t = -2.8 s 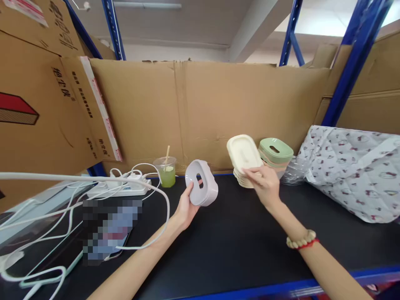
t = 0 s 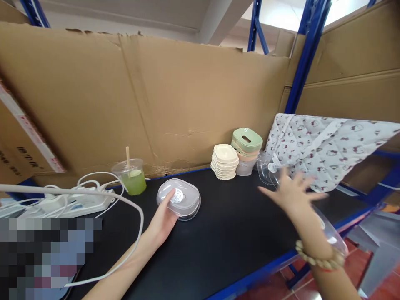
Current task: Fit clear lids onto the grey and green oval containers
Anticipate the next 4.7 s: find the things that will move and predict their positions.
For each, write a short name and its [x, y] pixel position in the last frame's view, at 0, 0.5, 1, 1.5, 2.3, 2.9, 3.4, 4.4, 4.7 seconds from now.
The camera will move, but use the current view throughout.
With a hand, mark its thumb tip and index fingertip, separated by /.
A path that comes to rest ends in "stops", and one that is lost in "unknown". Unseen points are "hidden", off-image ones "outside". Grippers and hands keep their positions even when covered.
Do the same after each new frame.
grey oval container: [179, 201] [184, 201] [184, 203] [184, 204] [180, 202] [178, 205] [186, 208] [181, 210] [176, 211]
clear lid with sticker: [178, 197] [184, 198] [184, 200] [184, 201] [181, 202] [183, 202] [190, 199] [184, 216] [179, 221]
clear lid with sticker: [327, 232] [332, 225] [294, 214] [242, 200] stops
clear oval lid with sticker: [275, 172] [286, 177] [288, 180] [307, 199] [277, 196] stops
left hand: [176, 192]/[179, 189] [180, 194]/[182, 189] [182, 195]/[186, 191] [183, 195]/[186, 191] [183, 194]/[184, 191] [175, 191]/[181, 189] [170, 195]/[187, 193] [190, 212]/[180, 187] [189, 221]/[179, 199]
right hand: [258, 187]/[282, 169] [274, 192]/[296, 180] [246, 203]/[255, 180] [279, 186]/[290, 181] [204, 199]/[208, 175] [181, 221]/[191, 180] [185, 211]/[190, 181] [185, 210]/[190, 192] [191, 221]/[190, 188]

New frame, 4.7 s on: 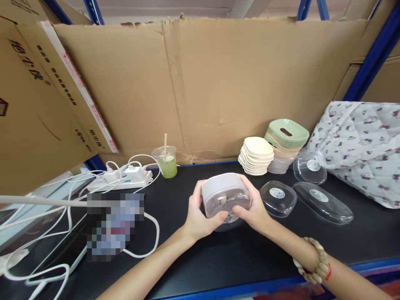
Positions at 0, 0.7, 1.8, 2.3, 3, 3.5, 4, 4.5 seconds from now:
grey oval container: [226, 197] [215, 197] [190, 176] stops
green oval container: [288, 133] [288, 133] [250, 140] [209, 185] [207, 183] [216, 195] [221, 203] [225, 207]
cream oval insert tray: hidden [263, 145] hidden [259, 145] [207, 173] [216, 182] [220, 188] [225, 202]
clear lid with sticker: [227, 207] [213, 190] [190, 170] stops
left hand: [229, 209]/[216, 187] [211, 181]/[202, 170] [218, 177]/[217, 171] [198, 177]/[207, 177] [201, 172]/[203, 171] [218, 184]/[213, 179] [221, 189]/[215, 185] [225, 188]/[216, 177]
right hand: [232, 210]/[224, 178] [219, 190]/[217, 183] [252, 166]/[250, 157] [258, 158]/[249, 150] [225, 188]/[220, 169] [217, 200]/[218, 177] [219, 196]/[218, 178] [225, 184]/[220, 176]

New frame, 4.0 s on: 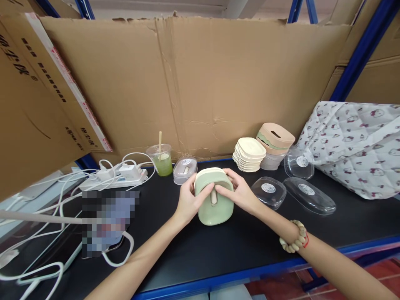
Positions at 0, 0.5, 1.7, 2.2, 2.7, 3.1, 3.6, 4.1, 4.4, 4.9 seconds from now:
cream oval insert tray: [213, 183] [218, 196] [218, 191] [211, 195] hidden hidden hidden hidden hidden hidden
clear lid with sticker: [269, 191] [269, 191] [269, 191] [238, 183] [211, 187] [216, 192] [216, 189] [220, 191] [216, 191] [214, 191]
left hand: [214, 184]/[209, 180] [218, 183]/[210, 173] [214, 180]/[213, 180] [204, 182]/[207, 184] [204, 179]/[207, 179] [215, 183]/[209, 175] [217, 185]/[209, 173] [203, 181]/[212, 184] [200, 184]/[211, 185] [202, 186]/[210, 187]
right hand: [212, 190]/[212, 175] [219, 180]/[214, 172] [221, 172]/[219, 173] [233, 193]/[234, 173] [209, 194]/[211, 178] [212, 186]/[217, 171] [220, 178]/[213, 176] [212, 208]/[209, 176] [210, 202]/[205, 184] [212, 193]/[209, 180]

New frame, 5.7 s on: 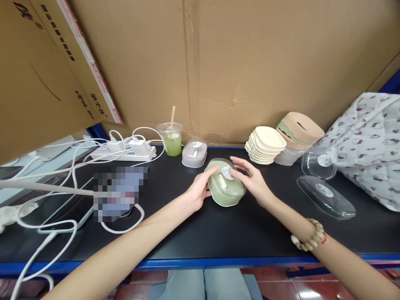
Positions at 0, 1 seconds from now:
green oval container: [224, 183] [227, 160]
clear lid with sticker: [226, 176] [228, 154]
left hand: [218, 166]/[221, 170] [211, 162]/[210, 154]
right hand: [228, 169]/[228, 161] [231, 159]/[237, 154]

